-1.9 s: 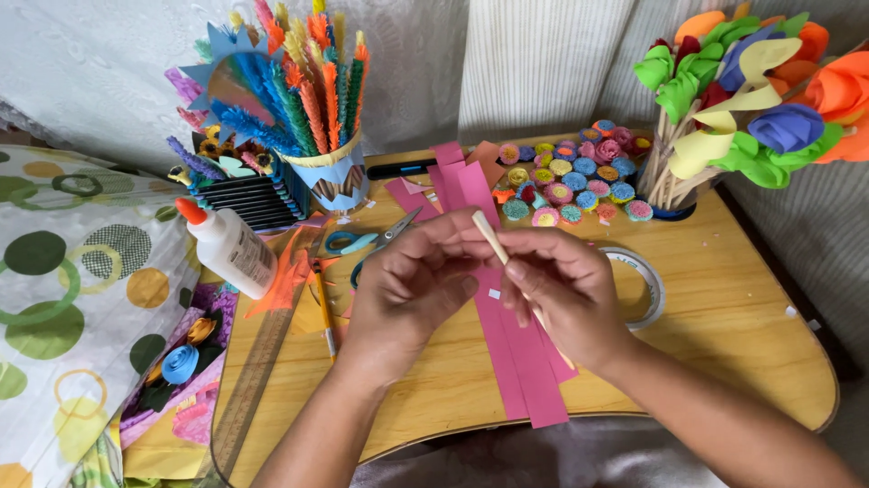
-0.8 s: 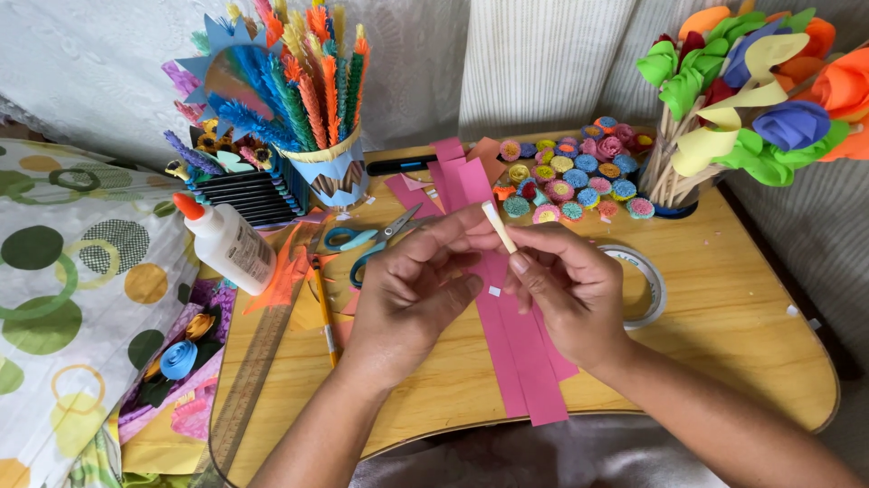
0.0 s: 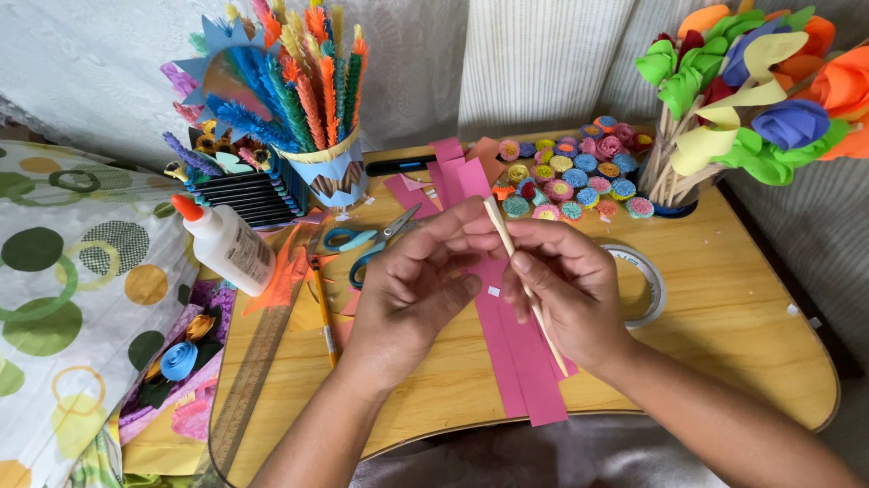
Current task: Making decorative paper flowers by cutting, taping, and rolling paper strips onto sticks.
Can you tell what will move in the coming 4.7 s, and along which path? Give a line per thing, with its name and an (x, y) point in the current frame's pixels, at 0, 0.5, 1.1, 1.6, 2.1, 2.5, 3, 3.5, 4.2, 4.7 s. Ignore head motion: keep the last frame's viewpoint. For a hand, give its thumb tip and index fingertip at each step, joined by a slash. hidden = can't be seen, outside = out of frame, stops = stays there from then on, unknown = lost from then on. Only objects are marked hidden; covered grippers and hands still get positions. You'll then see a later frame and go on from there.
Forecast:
wooden stick: (527, 287) (528, 285) (521, 249) (531, 281) (532, 285) (533, 287) (525, 303) (528, 296) (521, 258) (517, 266)
left hand: (481, 282)/(482, 205) (488, 284)/(485, 205) (497, 285)/(489, 202) (494, 281)/(490, 205) (495, 282)/(494, 206) (490, 278)/(497, 206) (441, 228)/(457, 254) (479, 246)/(481, 276) (502, 281)/(519, 277) (497, 280)/(515, 279)
right hand: (519, 262)/(508, 233) (514, 258)/(508, 233) (516, 259)/(517, 231) (519, 258)/(514, 230) (517, 260)/(512, 230) (527, 261)/(519, 230) (515, 275)/(502, 234) (526, 246)/(514, 205) (539, 235)/(545, 200) (590, 221)/(568, 204)

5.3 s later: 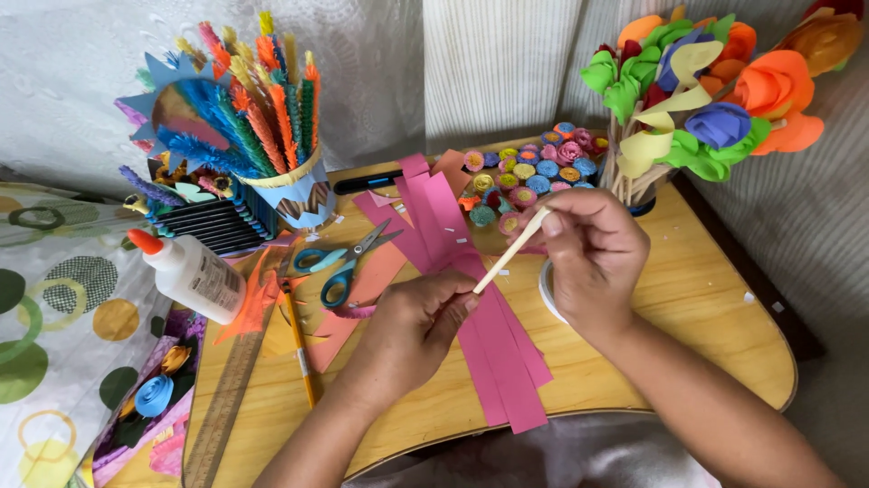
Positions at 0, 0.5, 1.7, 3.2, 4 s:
wooden stick: (486, 281) (483, 283) (466, 289) (472, 351) (473, 355)
left hand: (470, 299)/(486, 300) (469, 302)/(480, 303) (448, 311)/(461, 316) (434, 278)/(445, 275) (426, 280)/(439, 283)
right hand: (549, 216)/(547, 207) (527, 220)/(536, 209) (536, 221)/(524, 203) (466, 303)/(462, 273) (463, 305)/(458, 276)

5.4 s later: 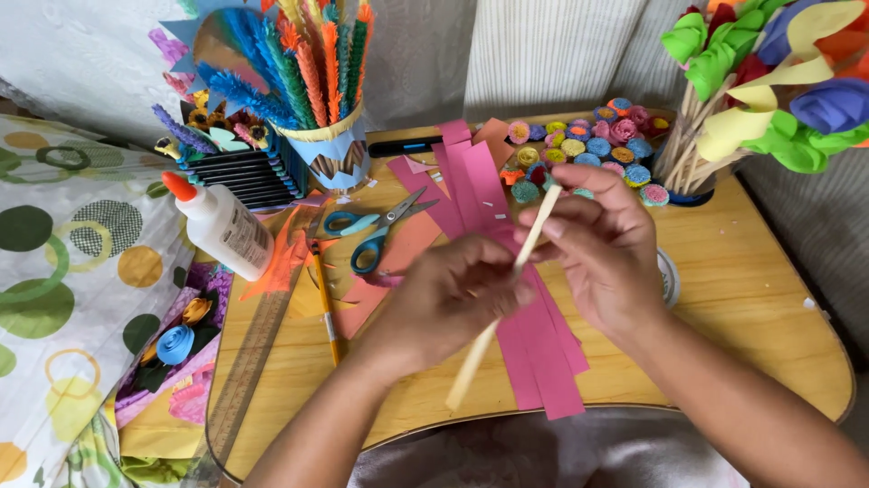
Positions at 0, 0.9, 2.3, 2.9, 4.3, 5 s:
wooden stick: (505, 293) (514, 280) (592, 243) (633, 213) (568, 288) (572, 282)
fringed pink paper strip: (386, 281) (386, 281) (466, 278) (490, 257) (466, 243) (518, 325)
left hand: (531, 292)/(521, 283) (541, 273)/(541, 269) (491, 243)/(494, 243) (485, 266)/(488, 254) (491, 262)/(477, 230) (517, 307)/(509, 327)
right hand: (547, 227)/(556, 175) (514, 234)/(511, 223) (541, 232)/(532, 209) (619, 157)/(607, 145) (521, 289)/(499, 272) (527, 255)/(495, 223)

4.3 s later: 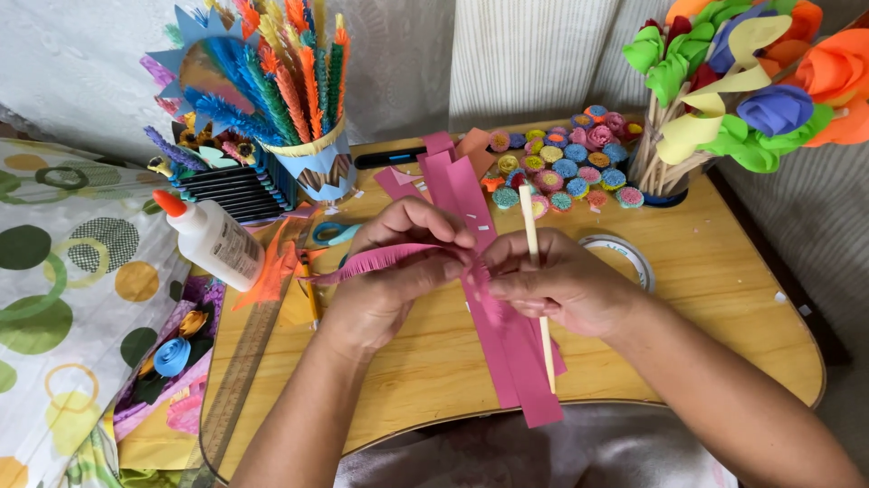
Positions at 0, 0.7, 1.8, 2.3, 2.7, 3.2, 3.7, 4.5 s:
wooden stick: (539, 289) (543, 283) (549, 275) (526, 280) (524, 312) (524, 292) (513, 278) (522, 280)
fringed pink paper strip: (428, 248) (478, 323) (474, 302) (465, 290) (451, 319) (439, 319) stops
left hand: (462, 266)/(448, 236) (490, 309)/(483, 327) (447, 237)/(458, 243) (403, 200)/(401, 203) (412, 217)/(424, 205) (421, 237)/(425, 242) (439, 244)/(438, 253) (447, 253)/(441, 257)
right hand: (495, 291)/(474, 276) (500, 259)/(471, 229) (505, 263)/(468, 237) (550, 198)/(472, 246) (505, 256)/(443, 242) (505, 270)/(485, 233) (493, 273)/(475, 231) (493, 270)/(477, 239)

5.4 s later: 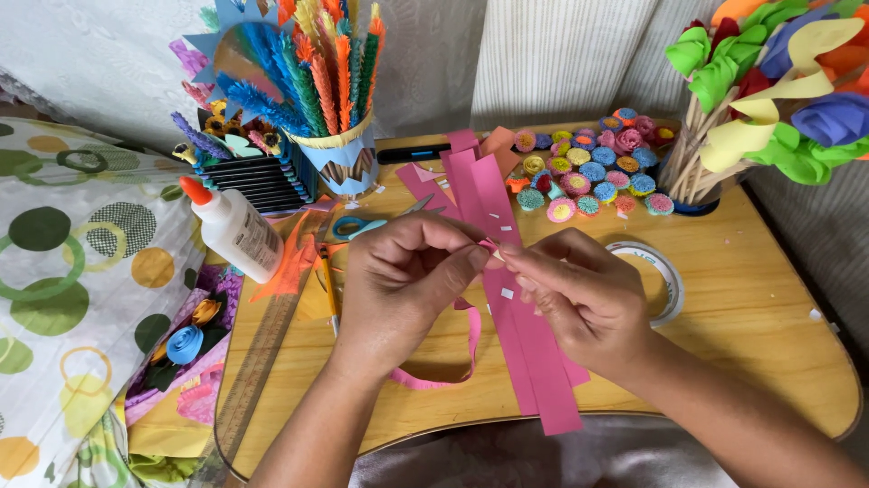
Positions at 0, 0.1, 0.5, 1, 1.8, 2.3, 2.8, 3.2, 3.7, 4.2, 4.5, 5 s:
wooden stick: (557, 287) (557, 287) (558, 291) (560, 293) (560, 296) (562, 299) (566, 296) (557, 291) (543, 295) (553, 321) (551, 323) (552, 315)
fringed pink paper strip: (474, 325) (474, 325) (474, 325) (477, 325) (477, 325) (482, 325) (479, 335) (449, 343) (455, 338) stops
left hand: (484, 253)/(479, 260) (484, 254)/(479, 259) (482, 254)/(476, 261) (482, 255)/(475, 264) (483, 255)/(476, 266) (485, 251)/(484, 261) (494, 263)/(480, 238) (490, 254)/(489, 250) (484, 248)/(481, 256) stops
right hand: (534, 279)/(511, 248) (533, 276)/(509, 249) (522, 278)/(520, 247) (528, 278)/(513, 250) (528, 283)/(506, 259) (523, 282)/(505, 251) (526, 275)/(515, 246) (526, 278)/(510, 239) (519, 288)/(504, 245) stops

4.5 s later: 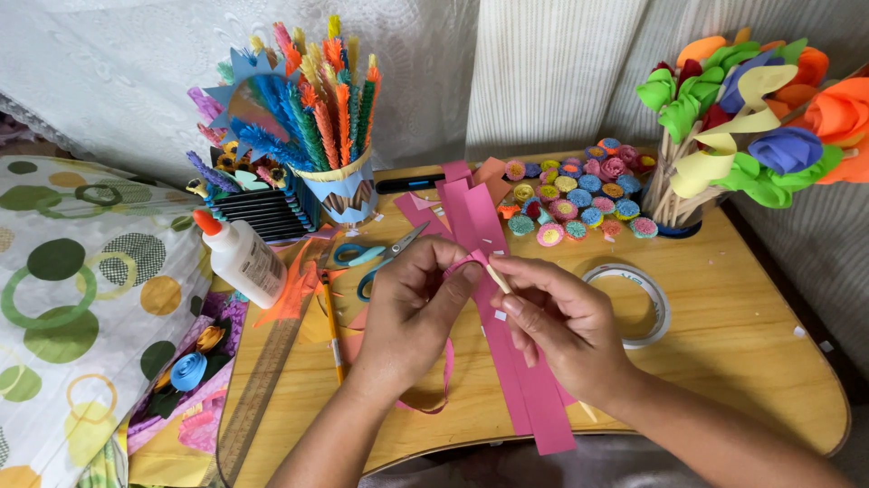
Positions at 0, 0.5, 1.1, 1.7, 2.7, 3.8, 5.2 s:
wooden stick: (539, 340) (540, 333) (536, 323) (536, 321) (536, 342) stops
left hand: (475, 266)/(475, 276) (477, 268)/(475, 277) (474, 267)/(471, 276) (475, 268)/(471, 280) (474, 269)/(474, 281) (481, 268)/(483, 277) (487, 266)/(450, 257)

